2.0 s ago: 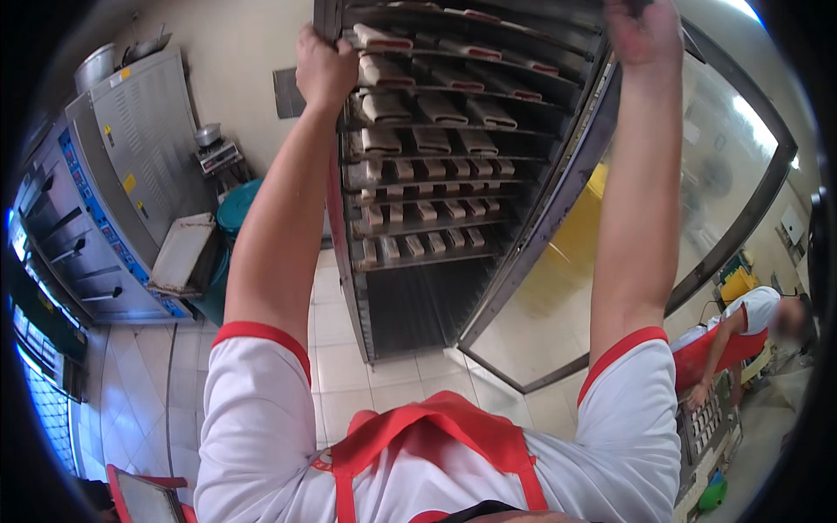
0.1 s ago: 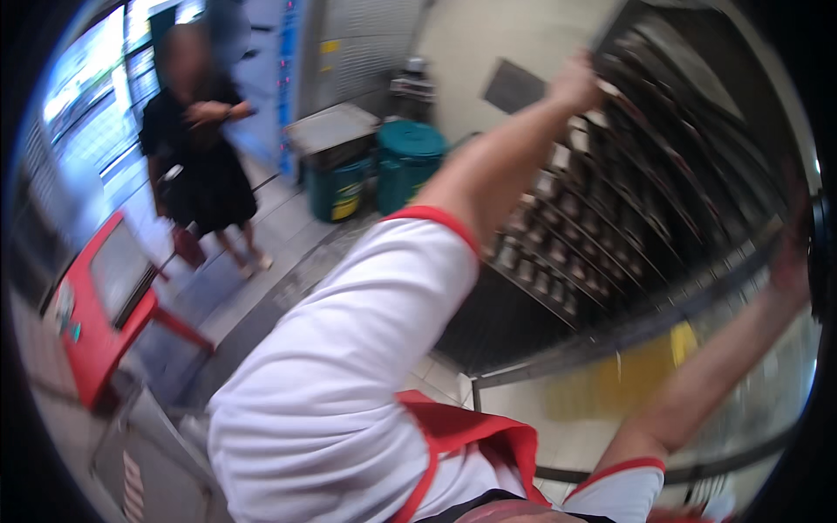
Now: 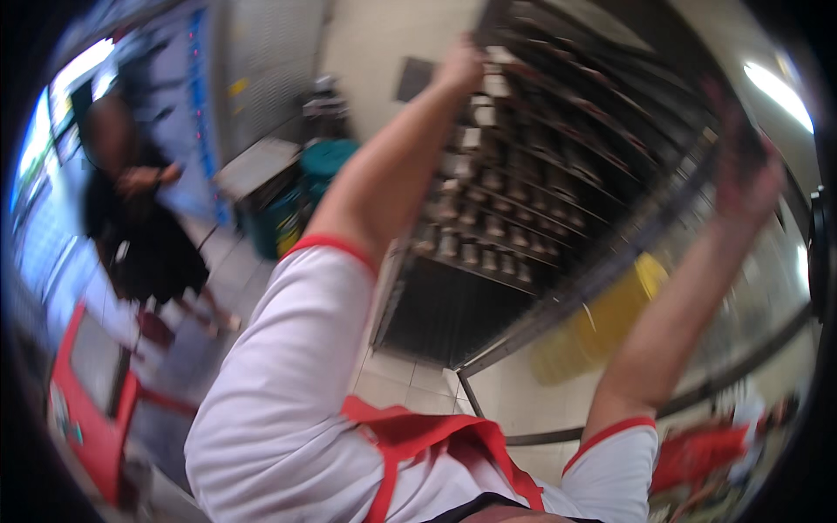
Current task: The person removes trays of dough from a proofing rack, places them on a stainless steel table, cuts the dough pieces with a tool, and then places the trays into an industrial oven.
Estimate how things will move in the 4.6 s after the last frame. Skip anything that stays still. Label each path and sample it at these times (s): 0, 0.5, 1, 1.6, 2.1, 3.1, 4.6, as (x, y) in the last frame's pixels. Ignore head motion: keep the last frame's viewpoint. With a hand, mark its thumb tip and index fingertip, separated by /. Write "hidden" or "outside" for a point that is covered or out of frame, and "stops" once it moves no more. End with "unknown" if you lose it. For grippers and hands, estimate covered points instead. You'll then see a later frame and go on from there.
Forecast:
metal baking tray with six red-filled dough slabs: hidden (633, 87) (611, 74) hidden hidden hidden hidden
left hand: (487, 57)/(470, 46) (450, 215)/(438, 179) (353, 215)/(346, 203) (357, 253)/(358, 253) (369, 243)/(369, 246) (353, 352)/(361, 355) (504, 459)/(502, 451)
right hand: (756, 140)/(729, 91) (729, 88)/(709, 63) (663, 71)/(650, 65) (619, 170)/(625, 156) (251, 103)/(264, 111) (158, 391)/(170, 394) outside

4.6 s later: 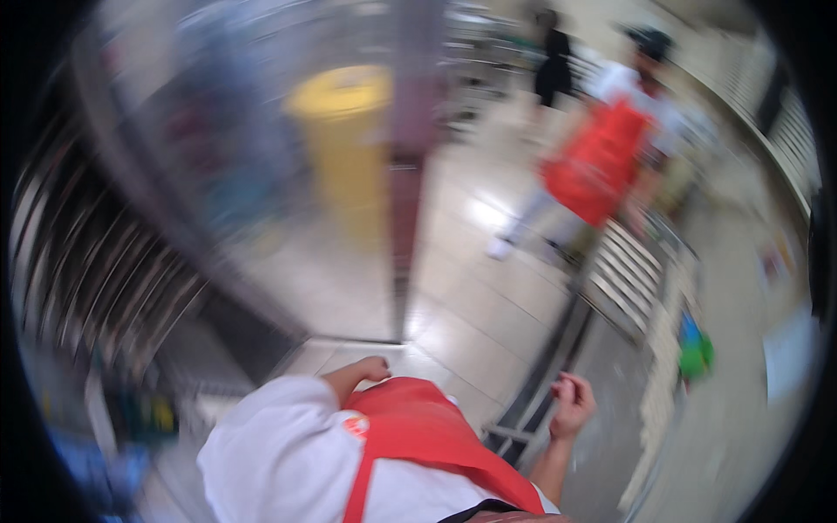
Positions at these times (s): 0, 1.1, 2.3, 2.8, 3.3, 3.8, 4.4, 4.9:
left hand: (388, 375)/(383, 366) (83, 373)/(74, 372) unknown
right hand: (561, 381)/(557, 376) (251, 364)/(253, 359) (96, 262)/(93, 259) (66, 259)/(61, 256) (120, 355)/(116, 353) (137, 371)/(137, 371) unknown

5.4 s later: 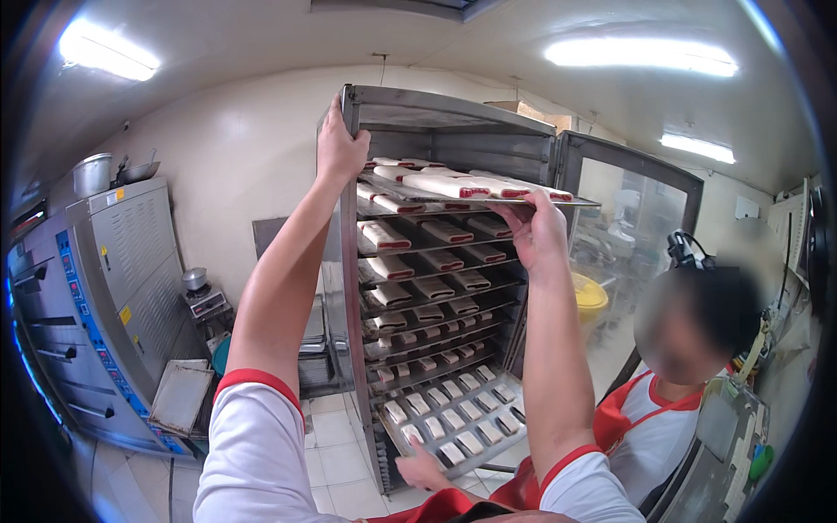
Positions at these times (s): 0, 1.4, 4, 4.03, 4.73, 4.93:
metal baking tray with six red-filled dough slabs: (464, 187) (489, 183) hidden hidden hidden hidden
metal-framed clear proofing rack door: (621, 255) (621, 255) (587, 317) (578, 304) (530, 324) (530, 324)
left hand: (358, 129)/(335, 94) (357, 130)/(336, 94) (547, 468)/(549, 456) (546, 470)/(546, 459) (596, 404)/(583, 409) (585, 394)/(573, 399)
right hand: (528, 192)/(518, 188) (600, 201)/(588, 194) (621, 398)/(652, 399) (619, 398)/(650, 396) (652, 454)/(651, 457) (653, 428)/(653, 431)

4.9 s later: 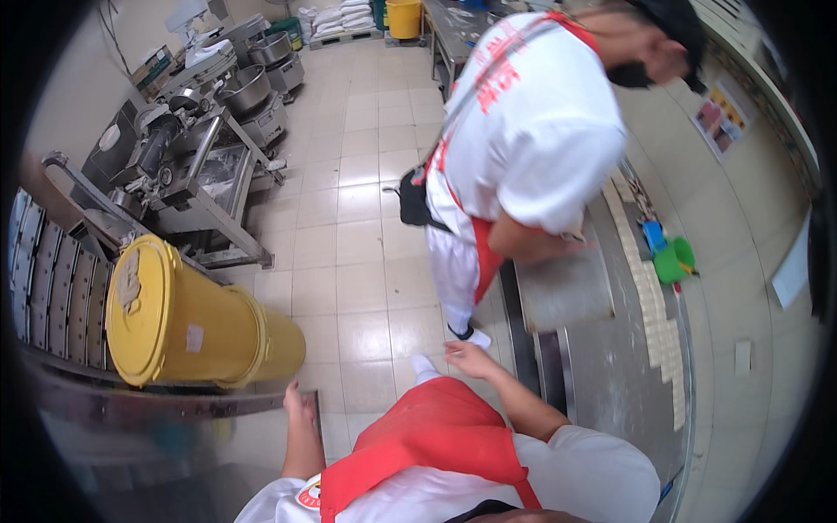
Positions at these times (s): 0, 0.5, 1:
left hand: (300, 380)/(298, 386) (281, 351)/(272, 359) (250, 194)/(249, 200)
right hand: (444, 356)/(445, 344) (275, 196)/(274, 194) (393, 173)/(397, 179)

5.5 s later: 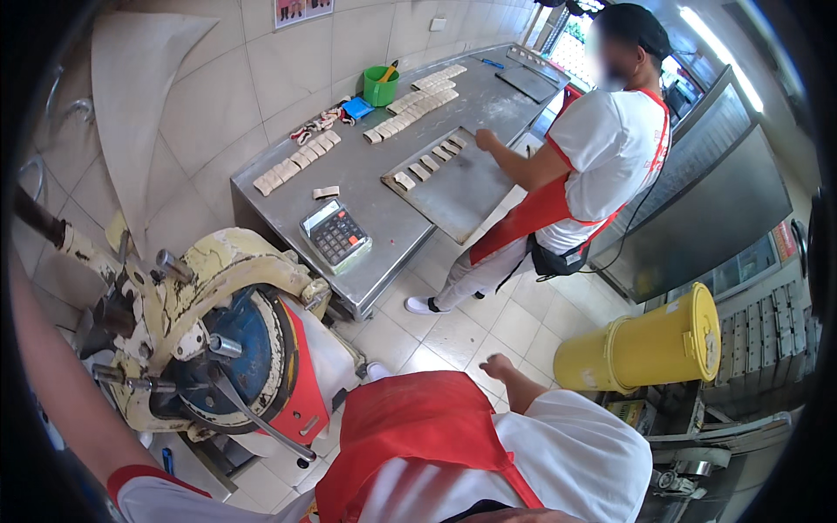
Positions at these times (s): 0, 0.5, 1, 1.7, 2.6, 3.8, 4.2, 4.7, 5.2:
metal-framed clear proofing rack door: (680, 163) (680, 163) (680, 163) (680, 163) (677, 141) (689, 109) stops
right hand: (477, 368)/(487, 362) (504, 406)/(510, 396) (534, 388)/(533, 375) (647, 304)/(627, 290) (592, 192)/(585, 182) (596, 177)/(600, 182) (596, 152)/(597, 157) (580, 121)/(579, 124) (586, 110)/(586, 113)

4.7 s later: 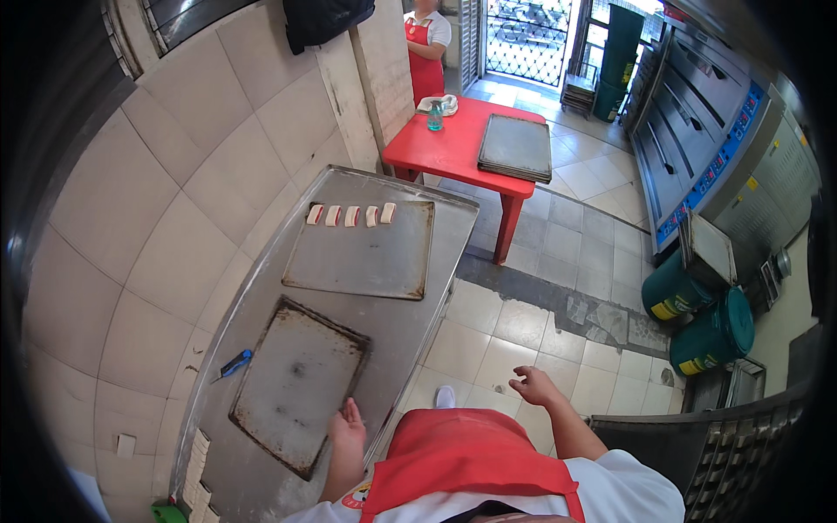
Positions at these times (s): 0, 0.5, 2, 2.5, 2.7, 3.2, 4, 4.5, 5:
left hand: (334, 411)/(342, 404) (360, 352)/(361, 351) (579, 441)/(579, 434) (599, 360)/(600, 360) (628, 355)/(627, 356) (680, 418)/(679, 419) unknown
right hand: (512, 382)/(518, 371) (523, 368)/(529, 356) unknown

